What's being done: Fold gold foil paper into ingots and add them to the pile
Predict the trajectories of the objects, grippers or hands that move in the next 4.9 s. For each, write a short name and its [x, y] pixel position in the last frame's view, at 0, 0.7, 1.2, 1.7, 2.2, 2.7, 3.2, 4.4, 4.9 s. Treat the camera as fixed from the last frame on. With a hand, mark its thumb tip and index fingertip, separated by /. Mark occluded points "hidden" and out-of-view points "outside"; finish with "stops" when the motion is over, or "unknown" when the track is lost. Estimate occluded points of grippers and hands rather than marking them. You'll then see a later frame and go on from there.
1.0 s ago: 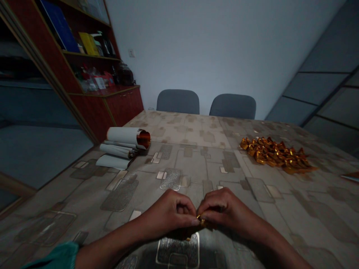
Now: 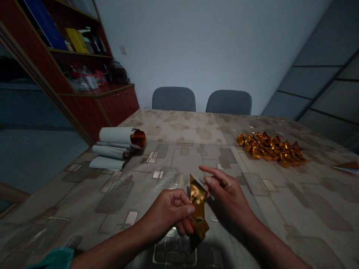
folded gold foil paper: [199, 207] [192, 198] [189, 197] [188, 193] [184, 191] [187, 193] [188, 193] [183, 193] [183, 194]
left hand: [199, 204]/[189, 208] [191, 192]/[188, 194] [191, 193]/[184, 196] [191, 193]/[186, 194] [194, 197]/[192, 200] [195, 198]/[197, 205] [196, 199]/[197, 207] [194, 199]/[192, 199] [194, 201]/[191, 199]
right hand: [204, 179]/[198, 171] [200, 204]/[191, 203] [194, 212]/[185, 208] [192, 207]/[186, 204] [190, 204]/[191, 209] [195, 198]/[202, 205] [191, 203]/[197, 209] [194, 198]/[196, 208] [191, 199]/[195, 204]

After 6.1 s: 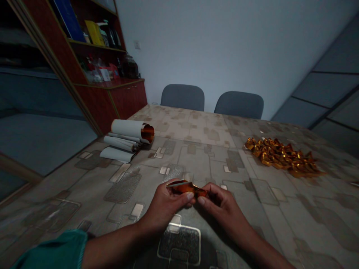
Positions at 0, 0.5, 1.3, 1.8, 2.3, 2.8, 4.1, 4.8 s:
folded gold foil paper: [189, 188] [189, 187] [189, 188] [193, 187] [198, 189] [195, 185] [196, 194] [197, 194]
left hand: [198, 194]/[192, 195] [199, 194]/[192, 197] [196, 193]/[190, 197] [197, 191]/[188, 184] [198, 194]/[196, 193] [193, 184]/[192, 187] [198, 192]/[194, 196] [197, 190]/[193, 193]
right hand: [199, 197]/[196, 202] [199, 195]/[195, 202] [196, 201]/[198, 202] [194, 214]/[197, 210] [196, 202]/[196, 209] [210, 192]/[208, 184] [203, 212]/[196, 213] [202, 214]/[193, 196]

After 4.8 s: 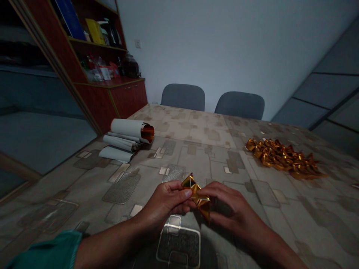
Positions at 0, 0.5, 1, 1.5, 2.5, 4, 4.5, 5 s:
left hand: [197, 191]/[193, 194] [201, 201]/[197, 201] [203, 203]/[200, 201] [203, 201]/[200, 201] [203, 202]/[201, 199] [202, 201]/[201, 201] [202, 201]/[197, 202] [203, 202]/[195, 205]
right hand: [202, 216]/[194, 198] [201, 204]/[207, 211] [202, 198]/[208, 207] [199, 200]/[204, 209] [202, 198]/[205, 207] [202, 197]/[205, 206] [200, 203]/[200, 206] [202, 205]/[204, 207]

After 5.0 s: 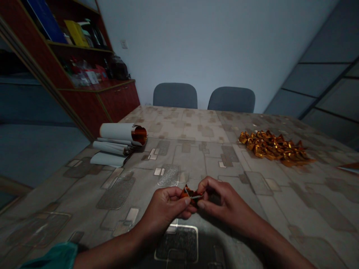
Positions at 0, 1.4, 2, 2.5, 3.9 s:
folded gold foil paper: [191, 194] [191, 188] [191, 191] [192, 188] [197, 189]
left hand: [197, 198]/[191, 202] [192, 190]/[189, 193] [196, 194]/[193, 199] [195, 192]/[194, 195] [194, 190]/[188, 194]
right hand: [197, 201]/[199, 203] [194, 194]/[201, 202] stops

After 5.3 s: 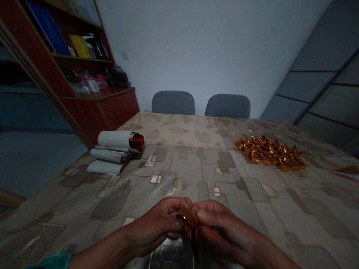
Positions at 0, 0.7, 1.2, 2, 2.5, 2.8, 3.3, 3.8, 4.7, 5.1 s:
folded gold foil paper: [190, 224] [195, 215] [191, 214] [192, 219] [192, 222] [192, 219] [192, 216] [191, 215] stops
left hand: [192, 225]/[187, 223] [188, 211]/[190, 213] [190, 209]/[195, 210] [188, 219]/[192, 221] [191, 218]/[198, 219] [189, 214]/[196, 213] [190, 211]/[196, 209] [188, 211]/[192, 206] [188, 201]/[190, 196] [189, 204]/[189, 199]
right hand: [196, 212]/[191, 230] [197, 205]/[198, 220] [193, 206]/[189, 217] [194, 205]/[191, 225] [193, 209]/[206, 230] [195, 207]/[198, 227] [192, 204]/[195, 220] [193, 204]/[190, 216] [193, 204]/[198, 215] [194, 205]/[195, 213]

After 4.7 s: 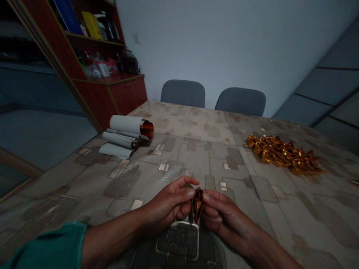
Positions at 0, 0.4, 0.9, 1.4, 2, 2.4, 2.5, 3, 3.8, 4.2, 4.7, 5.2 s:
folded gold foil paper: [197, 205] [198, 204] [197, 207] [198, 207] [195, 207] [201, 203] [200, 203] [199, 206] [200, 201] [203, 198] [195, 186] [197, 186]
left hand: [196, 191]/[198, 187] [198, 194]/[196, 189] [196, 199]/[195, 196] [199, 204]/[192, 200] [200, 200]/[189, 200] [197, 197]/[196, 198] [198, 199]/[195, 198] [198, 197]/[193, 197] [198, 196]/[200, 194] [199, 199]/[193, 193] [192, 187]/[186, 176] [196, 196]/[190, 189]
right hand: [201, 195]/[205, 206] [203, 196]/[202, 204] [202, 199]/[200, 207] [200, 199]/[203, 210] [199, 200]/[200, 210] [203, 197]/[201, 203] [202, 198]/[199, 204] [202, 198]/[200, 206] [204, 193]/[200, 195] [208, 186]/[201, 190] [206, 206]/[198, 183] [204, 198]/[201, 187]

